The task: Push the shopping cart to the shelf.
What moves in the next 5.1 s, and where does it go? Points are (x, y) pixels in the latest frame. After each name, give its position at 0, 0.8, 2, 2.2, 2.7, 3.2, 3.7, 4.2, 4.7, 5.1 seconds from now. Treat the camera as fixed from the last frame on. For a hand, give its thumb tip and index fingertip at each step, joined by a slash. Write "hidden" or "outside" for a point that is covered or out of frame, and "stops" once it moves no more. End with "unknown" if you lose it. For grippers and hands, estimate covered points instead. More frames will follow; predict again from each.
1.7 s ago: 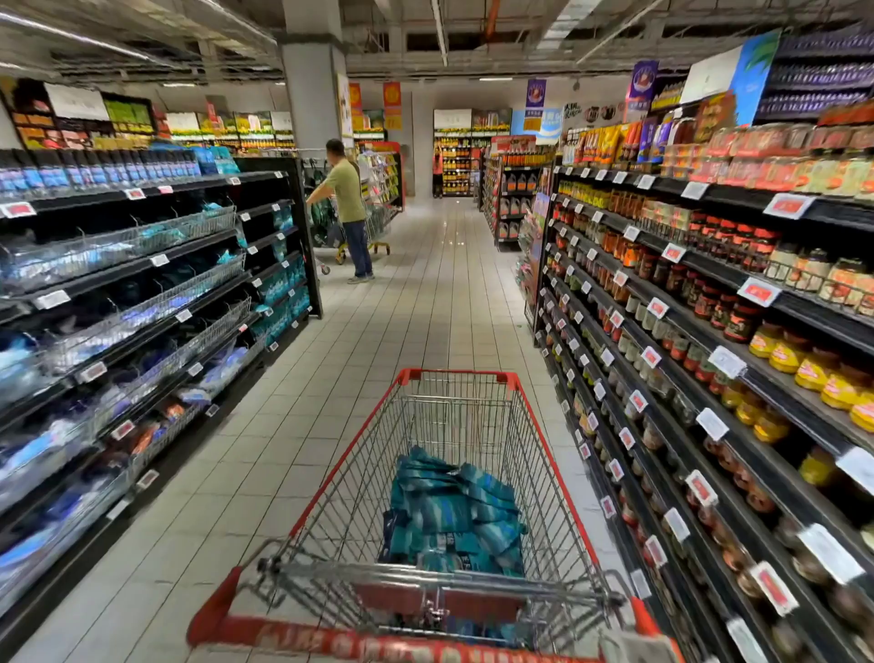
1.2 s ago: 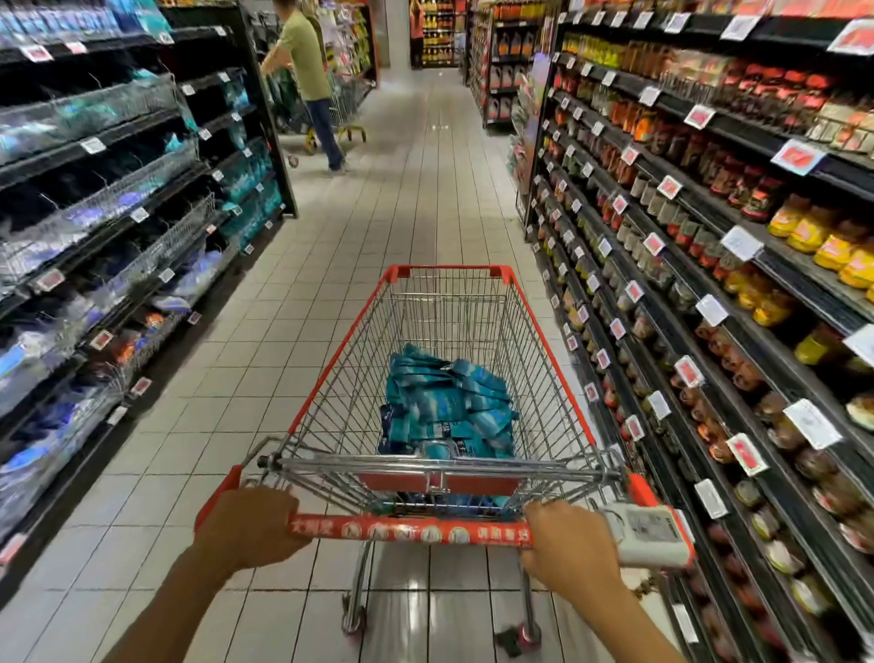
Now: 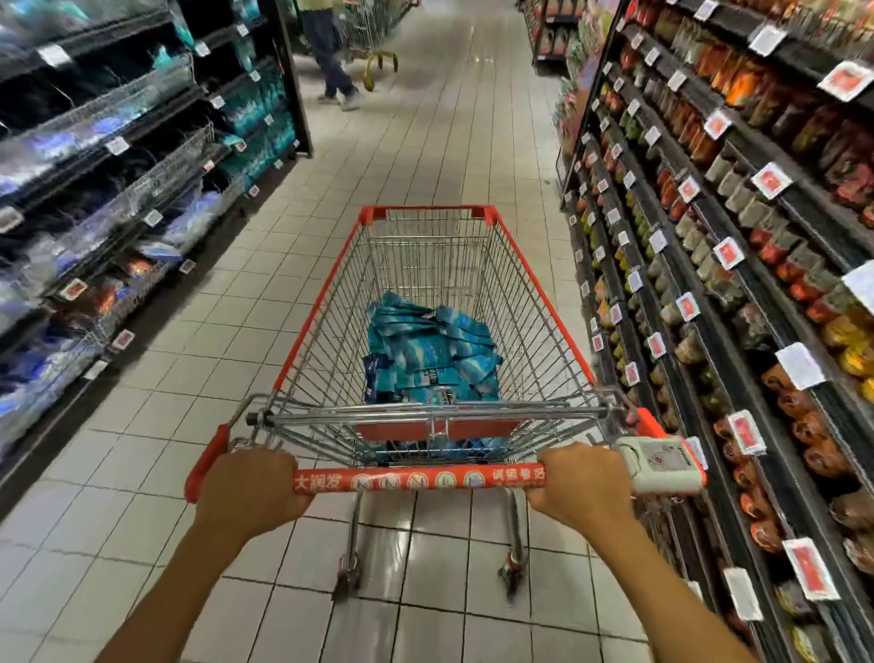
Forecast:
red-trimmed wire shopping cart: (434, 355) (430, 239) (408, 114) (402, 100) (395, 71) (397, 54) (388, 39) (382, 29) (378, 18) (371, 13)
left hand: (316, 478)/(282, 483) (363, 335)/(336, 344) (373, 165)/(356, 170) (373, 146)/(356, 151) (375, 113)/(364, 115) (387, 87)/(379, 91) (387, 73)/(380, 75) (386, 58)/(379, 62) (393, 31)/(382, 45) (395, 27)/(383, 41)
right hand: (532, 489)/(557, 480) (520, 315)/(533, 309) (463, 154)/(472, 151) (456, 136)/(463, 137) (443, 100)/(451, 104) (441, 78)/(446, 81) (432, 60)/(437, 59) (421, 49)/(427, 46) (414, 39)/(414, 25) (397, 28)/(411, 23)

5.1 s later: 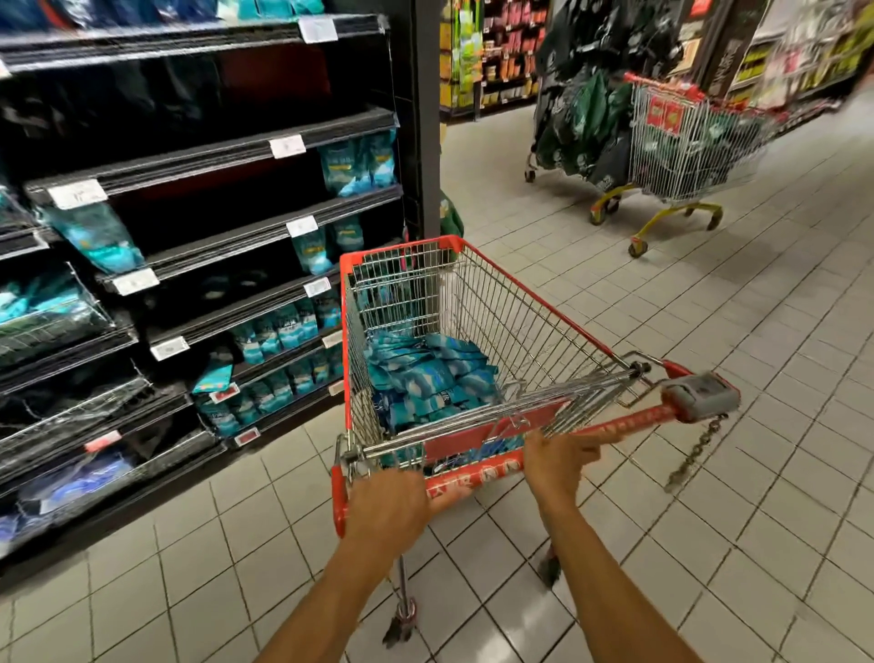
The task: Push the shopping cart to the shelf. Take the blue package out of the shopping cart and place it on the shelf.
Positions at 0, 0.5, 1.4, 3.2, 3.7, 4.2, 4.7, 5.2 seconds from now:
red-trimmed wire shopping cart: (448, 369) (463, 343) (495, 337) (512, 320) (528, 296) (529, 303) (506, 337) (506, 337)
left hand: (470, 497)/(408, 507) (473, 443)/(466, 439) (445, 404)/(448, 410) (417, 296)/(408, 302) (454, 269)/(445, 288) (455, 278)/(446, 283) (461, 305)/(454, 306) (456, 324)/(448, 316)
right hand: (536, 436)/(613, 431) (487, 417)/(483, 423) (576, 408)/(602, 419) unknown

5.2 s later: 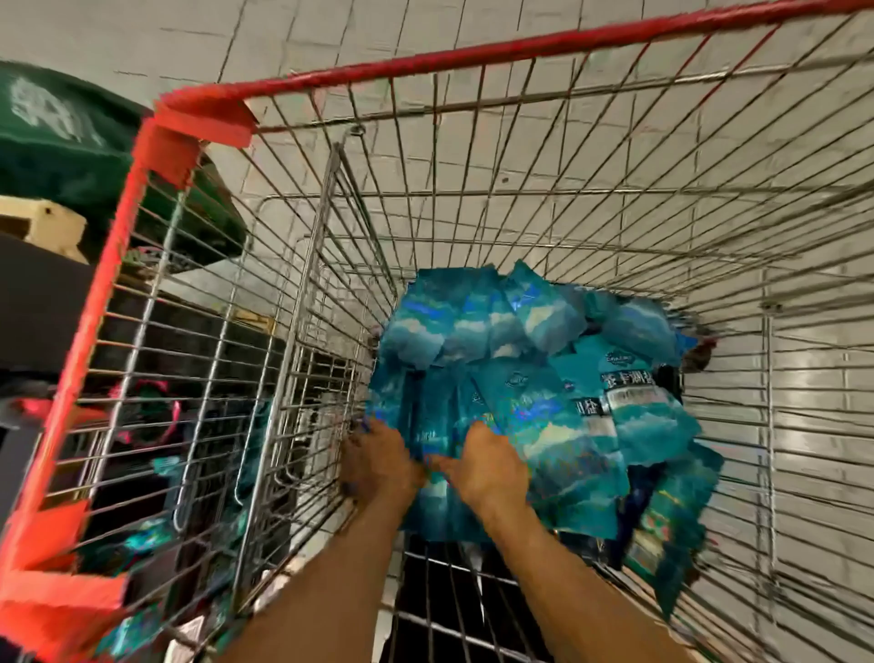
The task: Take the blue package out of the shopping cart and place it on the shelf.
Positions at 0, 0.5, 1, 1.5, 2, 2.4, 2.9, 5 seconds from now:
teal salt pouch: (396, 431) (482, 434) (522, 439) (518, 447) (470, 410) hidden hidden outside
teal salt pouch: (440, 437) (521, 444) (582, 461) (588, 455) (607, 554) hidden hidden outside
left hand: (416, 451)/(374, 431) (448, 455)/(423, 425) (543, 442)/(488, 447) (526, 470)/(506, 471) (512, 459)/(490, 431) unknown
right hand: (429, 453)/(470, 441) (476, 458)/(507, 441) (563, 471)/(609, 438) (529, 455)/(536, 472) (511, 654)/(521, 489) outside unknown

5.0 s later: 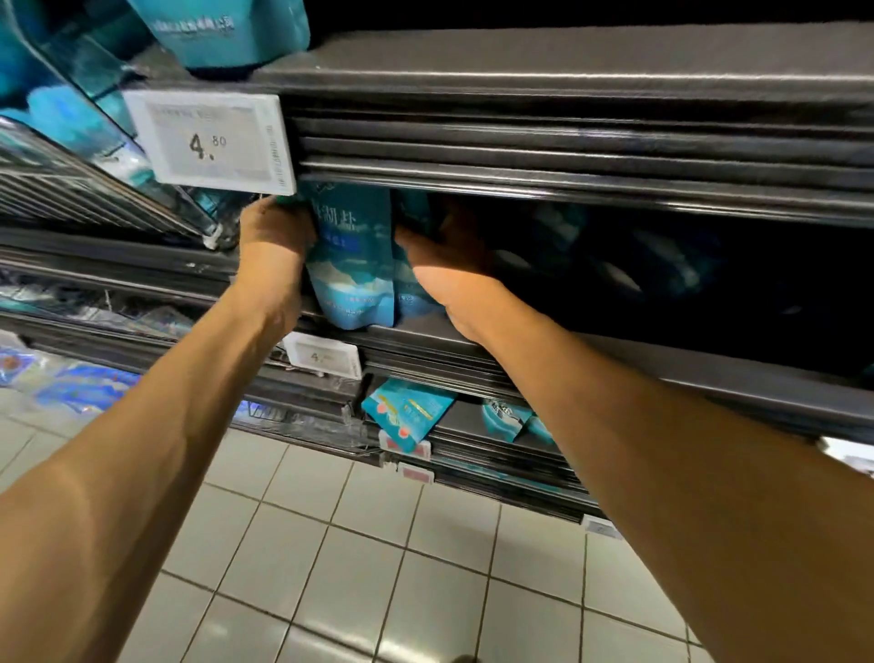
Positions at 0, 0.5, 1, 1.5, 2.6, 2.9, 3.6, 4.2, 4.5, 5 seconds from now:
teal salt pouch: (352, 253) (369, 250) (362, 249) (370, 262) stops
teal salt pouch: (414, 260) (439, 247) (447, 255) (461, 267) stops
teal salt pouch: hidden hidden hidden hidden hidden outside hidden hidden (799, 576) (632, 360)
teal salt pouch: hidden hidden hidden hidden hidden hidden hidden hidden outside (816, 380)
left hand: (311, 222)/(334, 199) (313, 221)/(312, 196) (328, 268)/(289, 221) (461, 420)/(473, 386) unknown
right hand: (390, 221)/(416, 216) (425, 229)/(447, 223) (444, 250)/(466, 235) (673, 433)/(666, 399) unknown

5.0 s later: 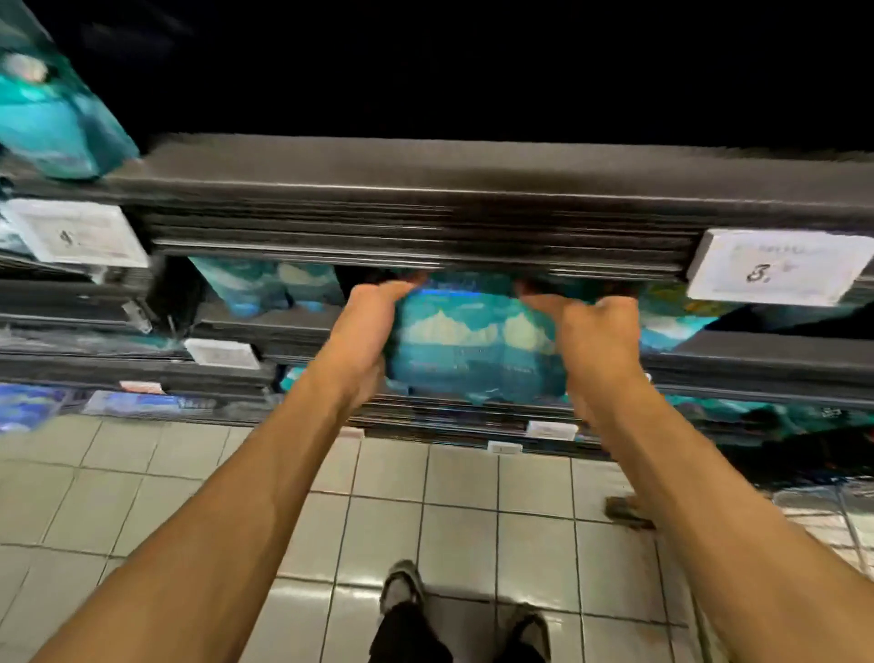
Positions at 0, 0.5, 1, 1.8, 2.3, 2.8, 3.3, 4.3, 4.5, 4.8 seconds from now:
teal salt pouch: (440, 335) (441, 276) (383, 277) (364, 284) stops
teal salt pouch: (526, 339) (517, 274) (455, 266) (422, 277) (421, 287) stops
left hand: (423, 286)/(438, 298) (414, 249)/(436, 249) (423, 334)/(386, 296) (357, 344)/(355, 321) (371, 358)/(379, 338) (791, 511)/(842, 511) outside outside outside outside
right hand: (512, 289)/(540, 286) (462, 276)/(487, 250) (401, 270)/(429, 236) (411, 266)/(437, 236) (420, 322)/(443, 284) outside outside outside outside unknown

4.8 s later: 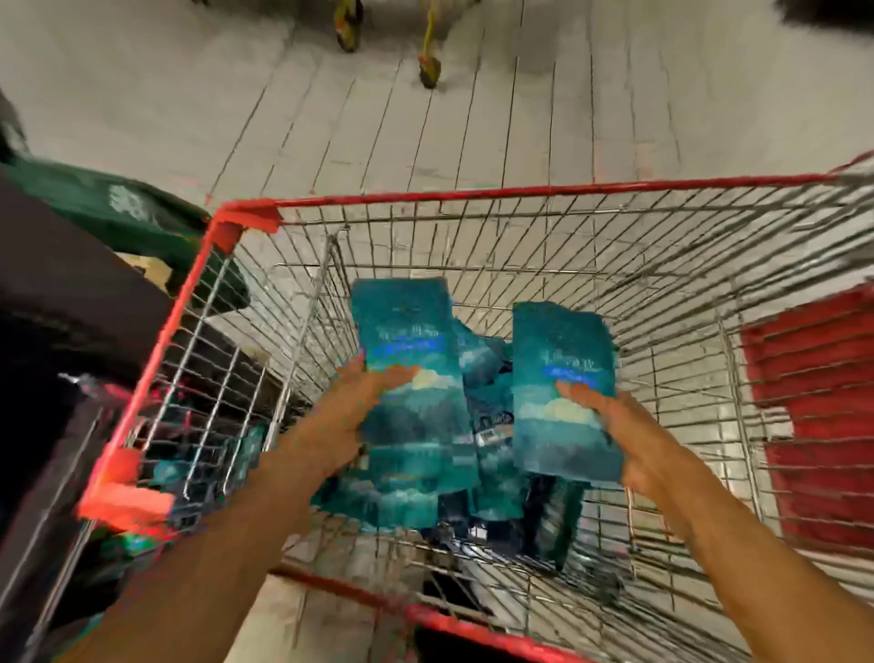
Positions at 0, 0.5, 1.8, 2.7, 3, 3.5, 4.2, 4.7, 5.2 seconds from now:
teal salt pouch: (411, 376) outside outside outside outside outside hidden hidden hidden
teal salt pouch: (565, 392) outside outside outside outside outside hidden hidden hidden
left hand: (419, 375)/(412, 356) outside outside outside outside outside (410, 423)/(413, 435) (391, 361)/(376, 368) (397, 359)/(365, 362)
right hand: (556, 390)/(551, 381) outside outside outside outside outside (529, 369)/(526, 381) (457, 365)/(466, 373) (414, 357)/(426, 357)

